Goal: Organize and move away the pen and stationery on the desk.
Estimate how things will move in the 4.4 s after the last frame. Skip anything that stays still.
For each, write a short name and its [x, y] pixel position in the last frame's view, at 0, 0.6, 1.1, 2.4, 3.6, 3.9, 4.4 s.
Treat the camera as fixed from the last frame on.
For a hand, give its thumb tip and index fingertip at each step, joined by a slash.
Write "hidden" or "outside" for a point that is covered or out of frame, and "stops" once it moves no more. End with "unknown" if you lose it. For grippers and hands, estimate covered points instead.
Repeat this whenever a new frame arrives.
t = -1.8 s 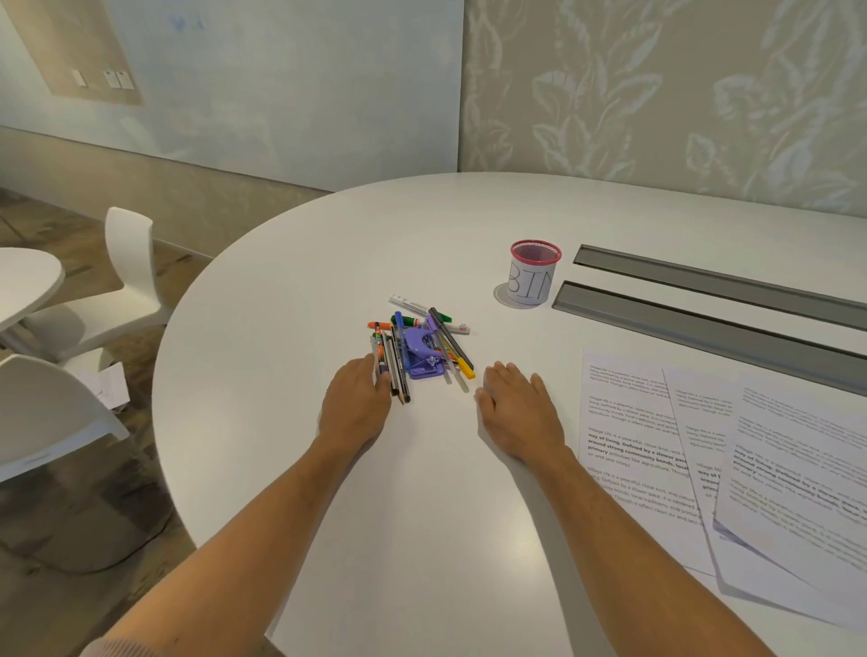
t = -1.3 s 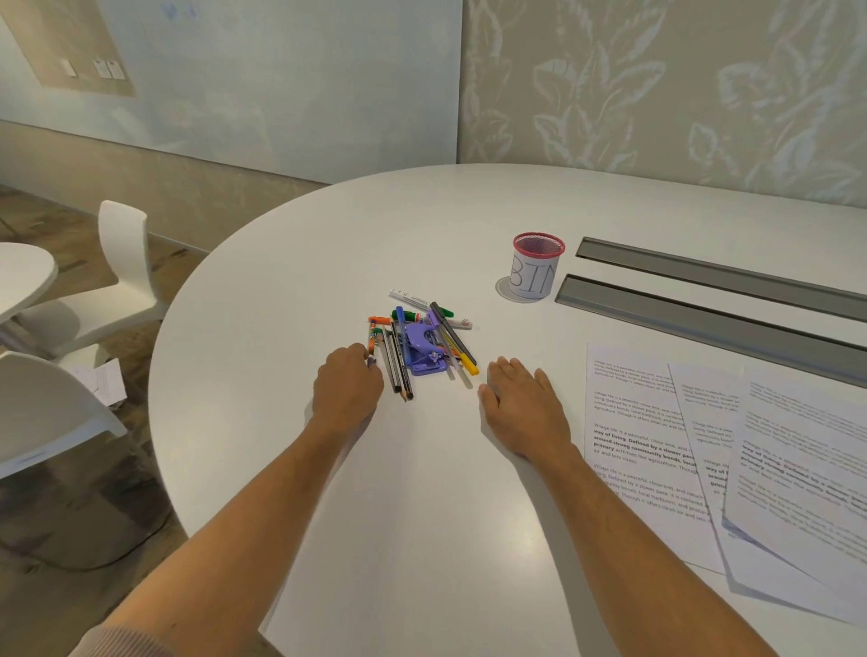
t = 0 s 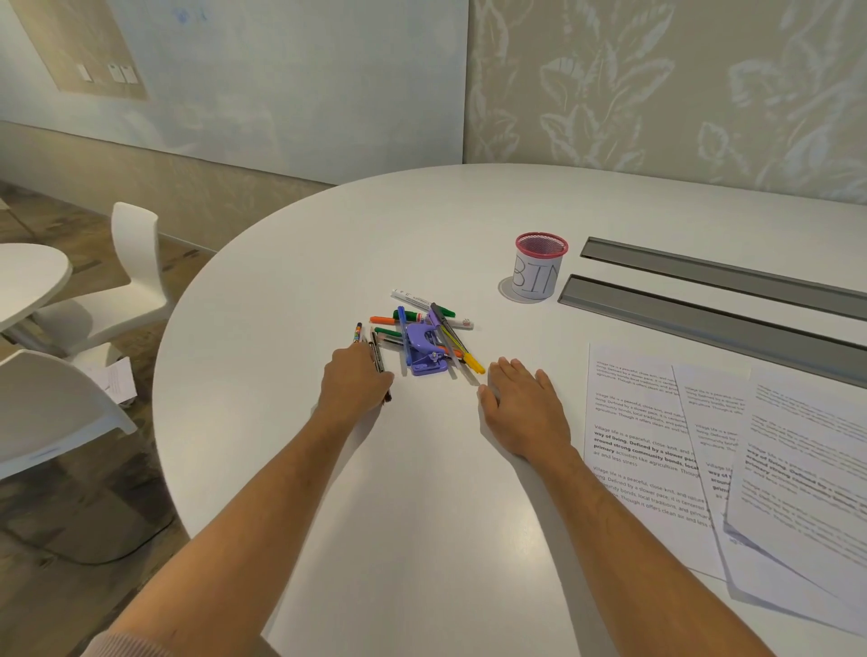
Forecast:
blue pen: [404, 333] [404, 328] [390, 329] [347, 346] stops
bunch of black pens and pencil: [377, 355] hidden hidden [346, 362] stops
gray marker pen: [447, 328] [447, 328] [447, 328] [447, 328] [498, 326] [500, 325] [487, 322]
yellow-capped pen: [462, 351] [462, 351] [462, 351] [456, 345] [479, 350] [481, 349] [487, 356]
left hand: [388, 374]/[370, 368] [408, 349]/[392, 348] [386, 356]/[388, 358] [341, 363]/[341, 380] [354, 369]/[351, 370] stops
right hand: [488, 384]/[495, 361] [487, 384]/[495, 361] [487, 384]/[494, 361] [475, 359]/[486, 344] [510, 365]/[502, 364] [503, 360]/[502, 356] [456, 355]/[457, 351]

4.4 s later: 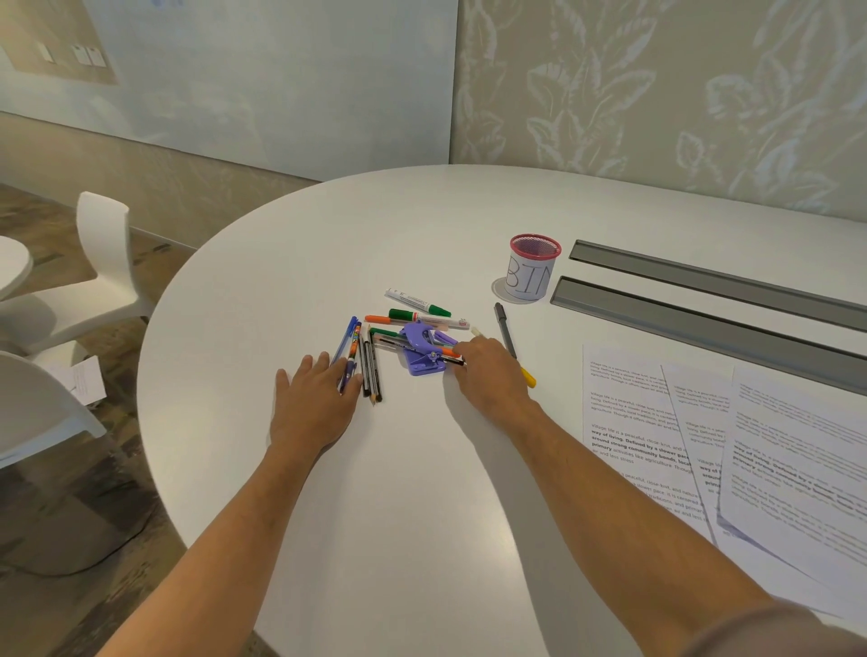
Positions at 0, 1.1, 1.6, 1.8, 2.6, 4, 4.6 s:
purple hole punch: [421, 348] [421, 348] [417, 343] [415, 341] [412, 343] [460, 332] [451, 339]
black striped pen: [427, 354] [464, 379] [489, 371] stops
green-capped ballpoint pen: [386, 335] [386, 335] [392, 335] [391, 335] [381, 336] [410, 349] [410, 359]
left hand: [355, 372]/[349, 367] [354, 364]/[339, 354] [388, 345]/[391, 334] [396, 337]/[405, 334] [368, 334]/[372, 327] [409, 363]/[402, 348] [433, 344]/[426, 347]
right hand: [455, 355]/[455, 351] [512, 394]/[510, 387] [412, 348]/[430, 350] [412, 348]/[427, 345] [412, 345]/[422, 337] [462, 335]/[474, 334] [460, 345]/[470, 334]

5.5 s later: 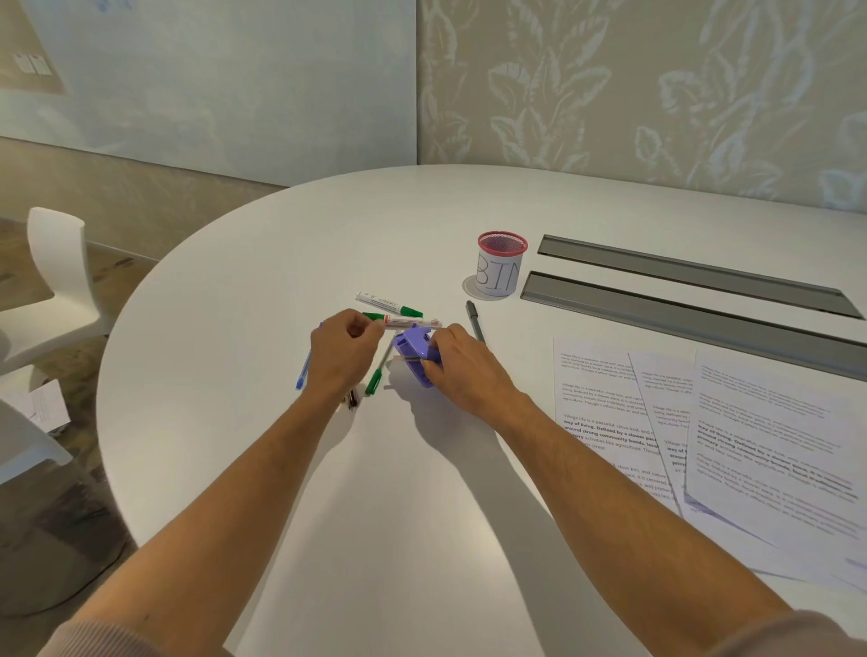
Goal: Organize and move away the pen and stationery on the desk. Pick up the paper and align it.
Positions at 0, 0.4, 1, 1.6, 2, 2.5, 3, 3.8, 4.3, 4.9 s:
purple hole punch: [417, 352] [418, 351] [415, 354] [383, 349] [389, 356] [453, 383] [532, 426] [527, 436] [520, 429] [520, 429]
stack of printed papers: [709, 440] [709, 440] [709, 440] [709, 440] [709, 440] [709, 440] [709, 440] [709, 440] [695, 455] [712, 463]
orange ballpoint pen: hidden hidden [443, 363] [456, 363] [428, 383] [424, 381] stops
left hand: [377, 319]/[373, 332] [415, 335]/[400, 343] [404, 333]/[408, 334] [370, 326]/[369, 331] [377, 333]/[376, 335] [447, 360]/[448, 362] [536, 406]/[527, 406] [522, 409]/[510, 419] [619, 439]/[597, 415] [675, 495]/[632, 450]
right hand: [426, 358]/[434, 348] [419, 354]/[428, 342] [437, 370]/[442, 351] [474, 374]/[472, 378] [435, 384]/[447, 383] [517, 374]/[522, 370] [713, 453]/[730, 441] [734, 500]/[747, 480] [738, 504]/[752, 499] [771, 527]/[804, 496]

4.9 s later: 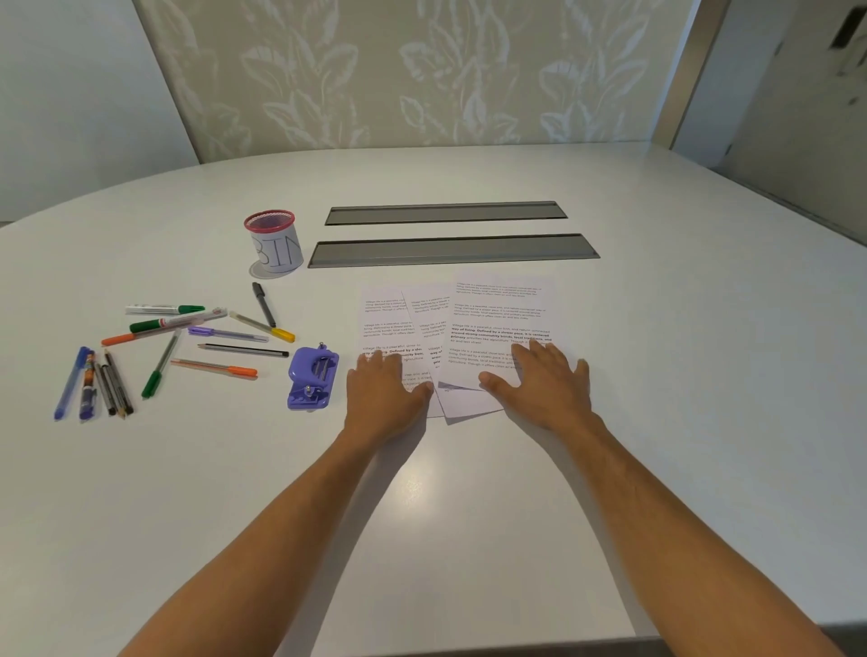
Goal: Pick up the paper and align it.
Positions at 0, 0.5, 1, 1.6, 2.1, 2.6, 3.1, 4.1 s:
stack of printed papers: [461, 347] [464, 348] [473, 352] [471, 347] [468, 319] [480, 324] [496, 203] [487, 271]
left hand: [426, 377]/[398, 358] [426, 354]/[381, 339] [418, 346]/[375, 337] [438, 358]/[433, 335] [423, 345]/[420, 303] [429, 341]/[416, 295] [435, 248]/[410, 206] [445, 280]/[439, 255]
right hand: [487, 373]/[515, 346] [485, 376]/[511, 346] [484, 378]/[508, 347] [478, 384]/[495, 357] [541, 323]/[553, 320] [530, 334]/[526, 311] [545, 246]/[553, 219] [534, 289]/[542, 256]

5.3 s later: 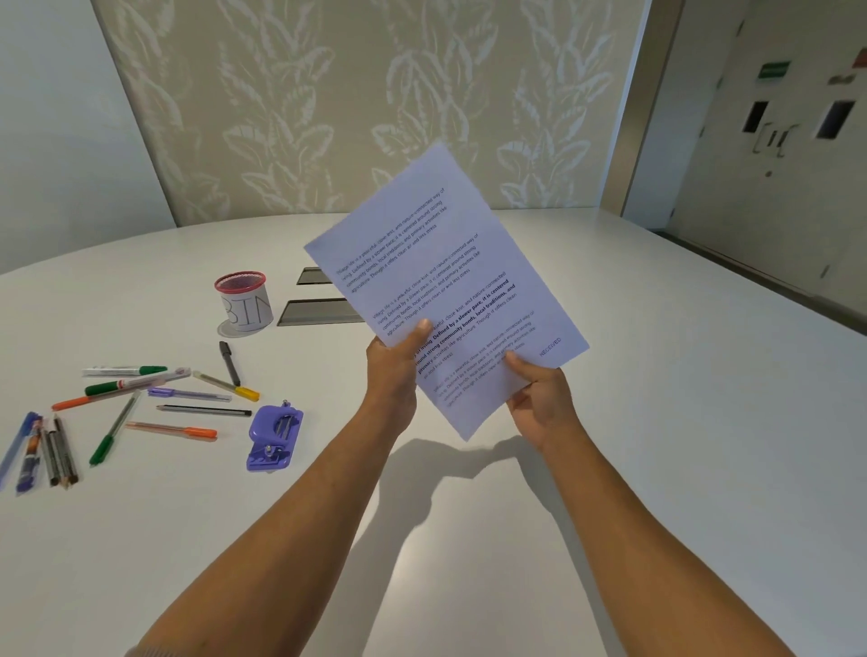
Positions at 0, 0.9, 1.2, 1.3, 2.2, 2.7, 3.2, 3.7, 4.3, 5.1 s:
stack of printed papers: [450, 291] [471, 330] [463, 361] [463, 351] [462, 352] [483, 320] [488, 323] [458, 315] [455, 316] [459, 321]
left hand: [434, 325]/[424, 309] [382, 324]/[375, 315] [383, 357]/[374, 337] [383, 354]/[374, 334] [385, 366]/[375, 345] [415, 365]/[406, 342] [403, 369]/[377, 353] [420, 311]/[388, 277] [415, 333]/[397, 321] [413, 357]/[400, 341]
right hand: [504, 358]/[511, 331] [545, 342]/[546, 323] [535, 364]/[536, 344] [535, 360]/[535, 340] [533, 381]/[536, 357] [544, 357]/[545, 355] [518, 347]/[526, 325] [500, 316]/[500, 294] [492, 341]/[493, 318] [494, 374]/[494, 352]

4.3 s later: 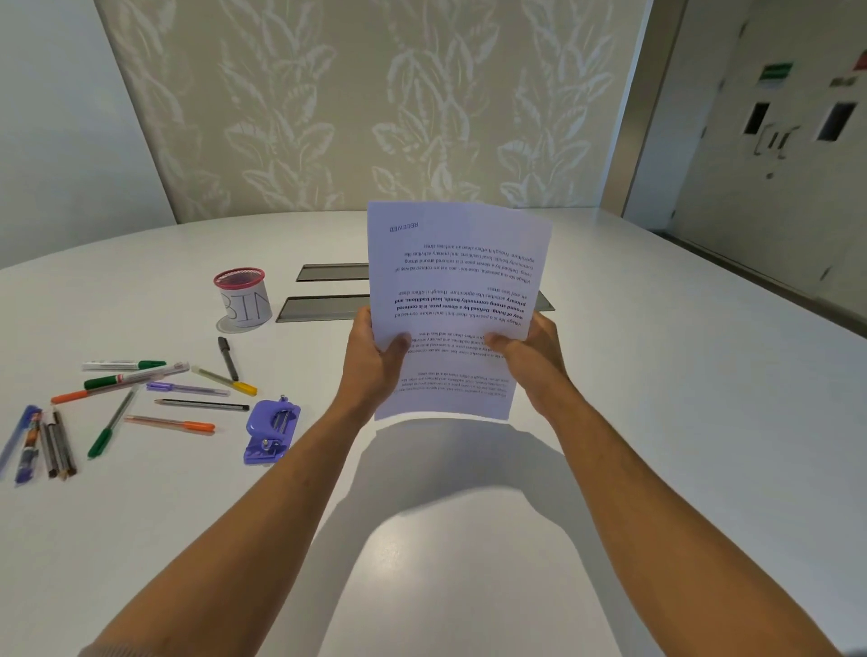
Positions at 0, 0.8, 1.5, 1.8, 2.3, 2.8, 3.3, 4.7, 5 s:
stack of printed papers: [451, 312] [455, 317] [451, 291] [470, 302] [466, 335] [460, 346] [460, 343] [452, 294] [452, 314]
left hand: [411, 329]/[394, 316] [410, 353]/[397, 337] [444, 351]/[425, 325] [394, 330]/[380, 308] [384, 324]/[375, 301] [383, 358]/[367, 338] [381, 362]/[367, 342] [399, 298]/[382, 287] [405, 330]/[390, 323]
right hand: [488, 337]/[489, 315] [490, 370]/[490, 348] [499, 368]/[511, 341] [539, 356]/[543, 333] [548, 339]/[547, 315] [528, 366]/[532, 344] [530, 376]/[535, 355] [497, 293]/[503, 273] [489, 335]/[492, 315]

